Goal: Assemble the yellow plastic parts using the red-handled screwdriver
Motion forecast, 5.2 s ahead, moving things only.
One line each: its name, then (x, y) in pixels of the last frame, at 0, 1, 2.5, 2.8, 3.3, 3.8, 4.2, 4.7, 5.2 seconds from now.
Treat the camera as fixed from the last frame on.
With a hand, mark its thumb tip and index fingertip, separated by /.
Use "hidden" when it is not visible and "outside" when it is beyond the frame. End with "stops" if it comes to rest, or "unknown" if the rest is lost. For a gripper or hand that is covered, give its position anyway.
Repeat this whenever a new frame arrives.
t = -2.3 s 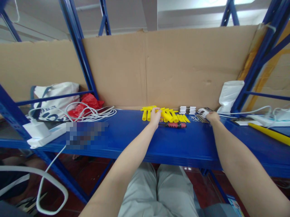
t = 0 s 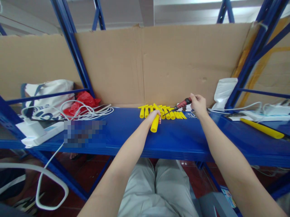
right hand: (189, 93)/(187, 99) (195, 91)/(193, 97) unknown

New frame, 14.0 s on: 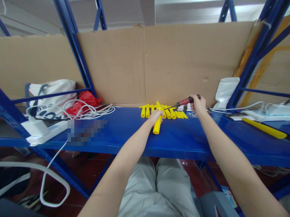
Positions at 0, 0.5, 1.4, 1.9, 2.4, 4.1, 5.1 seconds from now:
red-handled screwdriver: (184, 102) (187, 101) (171, 118) (169, 120) stops
left hand: (162, 115)/(163, 113) (163, 115)/(163, 113) (163, 114)/(163, 112) (165, 115)/(165, 114) (167, 117)/(168, 116) (166, 117)/(167, 115) (168, 113)/(166, 115)
right hand: (190, 93)/(192, 97) (195, 93)/(195, 97) (173, 115)/(179, 117) (170, 120)/(174, 120) (171, 111)/(173, 111) (196, 114)/(193, 116) (175, 104)/(172, 109)

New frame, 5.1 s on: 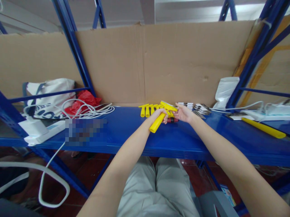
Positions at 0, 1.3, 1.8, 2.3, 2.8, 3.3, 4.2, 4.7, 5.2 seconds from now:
red-handled screwdriver: (169, 121) (169, 121) (169, 121) (169, 121) (169, 121) (168, 121) (180, 107) (183, 101) (183, 100)
left hand: (167, 113)/(166, 115) (164, 112)/(165, 111) (165, 112)/(164, 112) (165, 112)/(164, 112) (164, 114)/(164, 112) (162, 113)/(163, 110) (162, 113)/(156, 107) (164, 114)/(160, 108) (165, 115)/(161, 108)
right hand: (175, 103)/(172, 109) (191, 106)/(188, 109) (193, 108)/(189, 110) (189, 109)/(186, 112) unknown

